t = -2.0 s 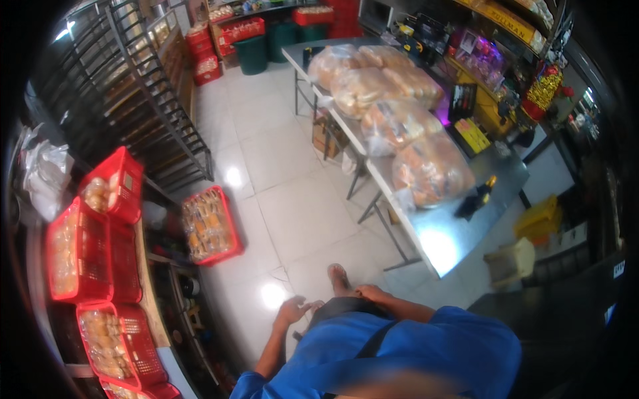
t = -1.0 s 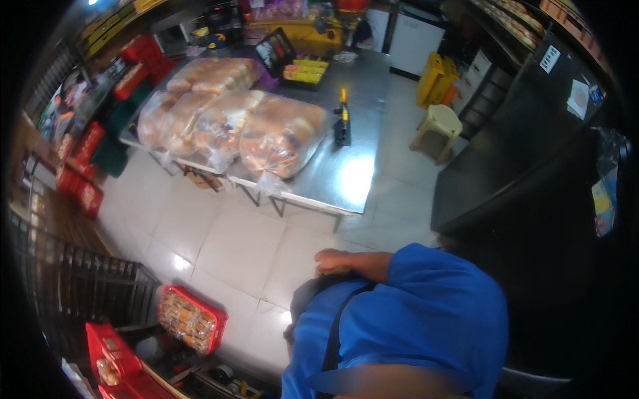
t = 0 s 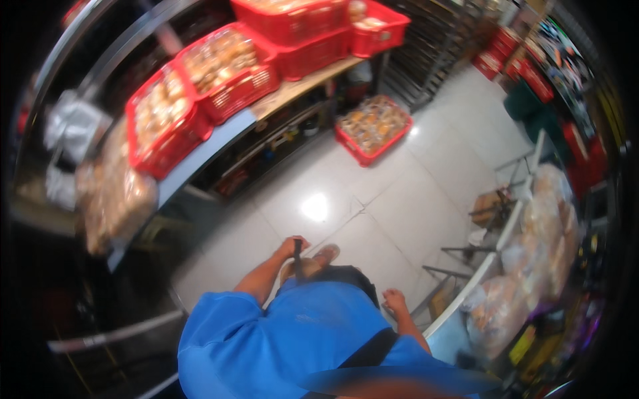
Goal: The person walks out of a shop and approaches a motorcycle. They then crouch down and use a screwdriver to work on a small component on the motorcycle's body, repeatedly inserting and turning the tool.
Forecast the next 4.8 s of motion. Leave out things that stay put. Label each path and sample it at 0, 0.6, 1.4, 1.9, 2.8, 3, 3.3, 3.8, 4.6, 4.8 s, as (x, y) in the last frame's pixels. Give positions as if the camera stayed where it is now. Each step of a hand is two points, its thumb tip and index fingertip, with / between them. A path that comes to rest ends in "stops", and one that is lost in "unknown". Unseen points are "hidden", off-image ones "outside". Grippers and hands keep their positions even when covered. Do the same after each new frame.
left hand: (309, 245)/(306, 245) (294, 291)/(290, 289) (301, 325)/(295, 320) (313, 325)/(312, 326) (315, 330)/(314, 329) (313, 328)/(312, 328) (287, 284)/(282, 283) (320, 246)/(317, 242) (303, 254)/(299, 252) (322, 252)/(317, 248)
right hand: (383, 296)/(385, 294) (366, 259)/(368, 255) (369, 254)/(371, 249) (379, 260)/(383, 256) (381, 254)/(383, 249) (385, 261)/(385, 257) (374, 256)/(378, 251) (397, 250)/(406, 196) unknown

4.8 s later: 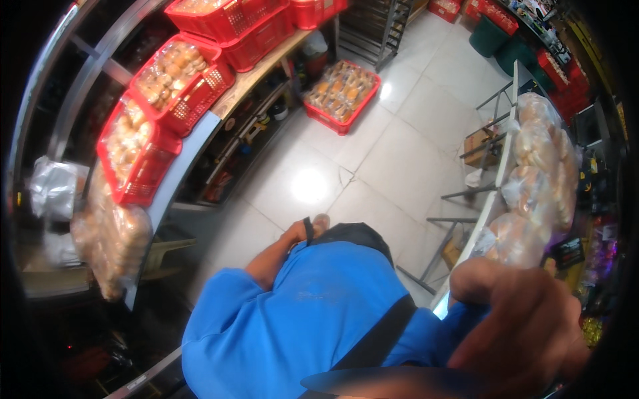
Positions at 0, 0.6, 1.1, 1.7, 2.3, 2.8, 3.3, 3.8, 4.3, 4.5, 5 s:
aluminium-framed sliding glass door: (138, 383) (138, 383) (138, 383) (138, 383) (138, 383) (138, 383) (135, 392) outside outside (194, 398) (213, 381)
left hand: (318, 231)/(313, 228) (277, 258)/(275, 259) (320, 299)/(323, 302) (224, 289)/(223, 289) (223, 301)/(227, 299) (195, 313)/(202, 311) (133, 384)/(132, 384) (127, 395)/outside outside (132, 397)/outside outside

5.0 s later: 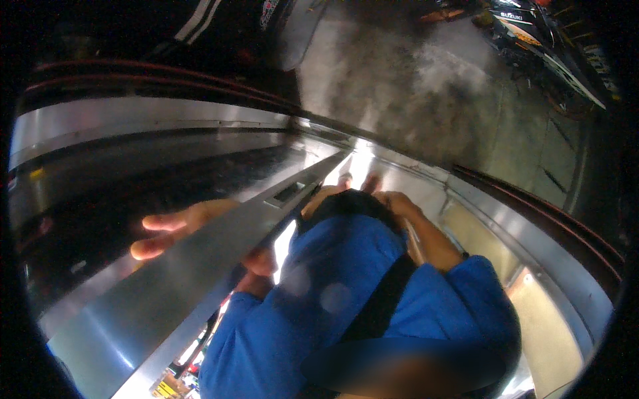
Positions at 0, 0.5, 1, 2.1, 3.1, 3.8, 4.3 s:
aluminium-framed sliding glass door: (245, 221) (254, 214) (261, 247) (261, 247) hidden hidden hidden
left hand: (199, 231)/(158, 211) (246, 184)/(219, 170) (330, 171)/(329, 177) (331, 42)/(326, 49) (335, 31)/(336, 33) (292, 24)/(290, 26) (289, 20)/(287, 21)
right hand: (381, 200)/(377, 199) (397, 163)/(400, 163) (440, 162)/(442, 162) (393, 33)/(398, 30) (362, 9)/(363, 7) (318, 12)/(314, 7) (317, 8)/(316, 6)

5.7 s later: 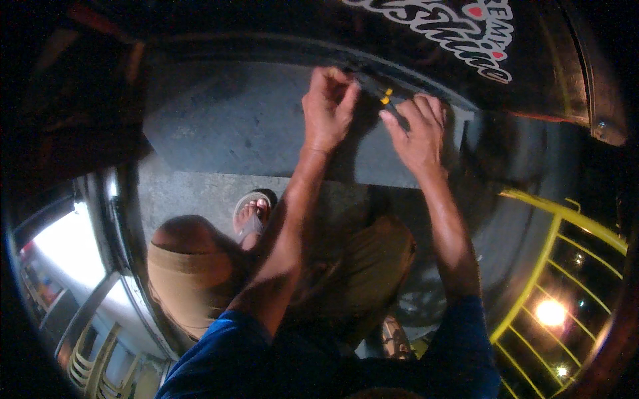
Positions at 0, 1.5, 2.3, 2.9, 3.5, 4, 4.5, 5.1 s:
black and yellow pliers: (388, 99) (381, 98) (380, 97) (381, 99) (387, 91) (390, 105) (398, 118) (387, 118)
left hand: (354, 84)/(342, 78) (353, 80)/(335, 66) (352, 80)/(333, 61) (354, 79)/(332, 59) (354, 81)/(330, 57) (352, 80)/(343, 73) (348, 93)/(338, 81) (358, 94)/(344, 82)
right hand: (386, 114)/(400, 111) (381, 110)/(392, 107) (384, 106)/(384, 117) (379, 108)/(392, 106) (394, 100)/(389, 109) (393, 115)/(390, 122) (396, 127)/(396, 130) (381, 131)/(391, 129)

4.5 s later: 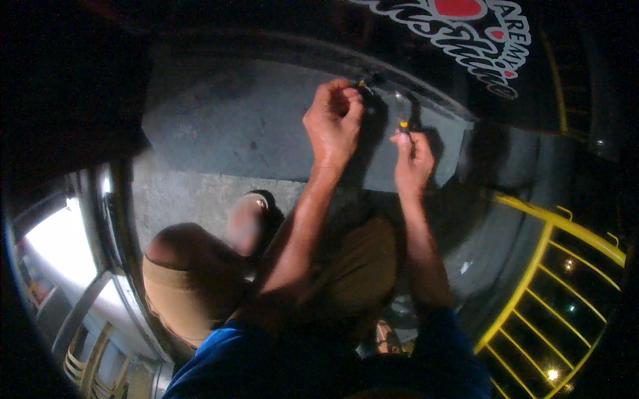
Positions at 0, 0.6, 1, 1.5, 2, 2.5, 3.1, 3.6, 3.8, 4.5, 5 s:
small dark metal padlock: (361, 86) (366, 86) (367, 78) (366, 81) (369, 81) (370, 81) (373, 79) (371, 79) (371, 78) (367, 78) (364, 77)
left hand: (356, 97)/(346, 85) (366, 99)/(353, 87) (364, 78)/(345, 74) (347, 81)/(351, 73) (357, 76)/(366, 83) (361, 77)/(366, 82) (359, 78)/(365, 78) (360, 76)/(369, 79) (354, 75)/(359, 75) (354, 74)/(360, 73) (355, 78)/(356, 69)
right hand: (400, 133)/(400, 136) (385, 137)/(395, 135) (388, 135)/(398, 133) (389, 136)/(398, 135) (391, 136)/(400, 136) (391, 136)/(399, 136) (388, 136)/(398, 134) (385, 134)/(395, 134) (386, 134)/(396, 134) (377, 81)/(372, 76) (371, 78)/(368, 75)

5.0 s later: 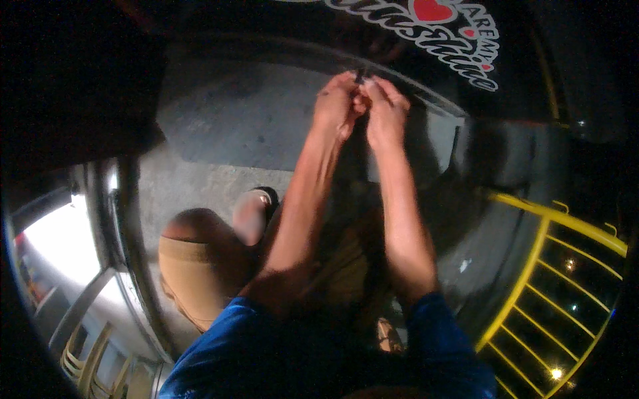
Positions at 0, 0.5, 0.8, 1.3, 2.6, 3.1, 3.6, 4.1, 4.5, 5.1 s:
left hand: (354, 81)/(354, 73) (358, 77)/(360, 73) (358, 79)/(359, 75) (350, 75)/(365, 75) (358, 77)/(357, 75) (355, 78)/(358, 74) (354, 81)/(353, 75) (355, 74)/(364, 88) (358, 76)/(366, 79) (353, 77)/(364, 82)
right hand: (367, 81)/(365, 78) (366, 85)/(374, 73) (362, 87)/(365, 68) (372, 81)/(374, 76) (358, 76)/(376, 73) (364, 84)/(371, 74) (377, 81)/(378, 78) (378, 84)/(375, 87) (367, 81)/(379, 91) (374, 93)/(375, 111)

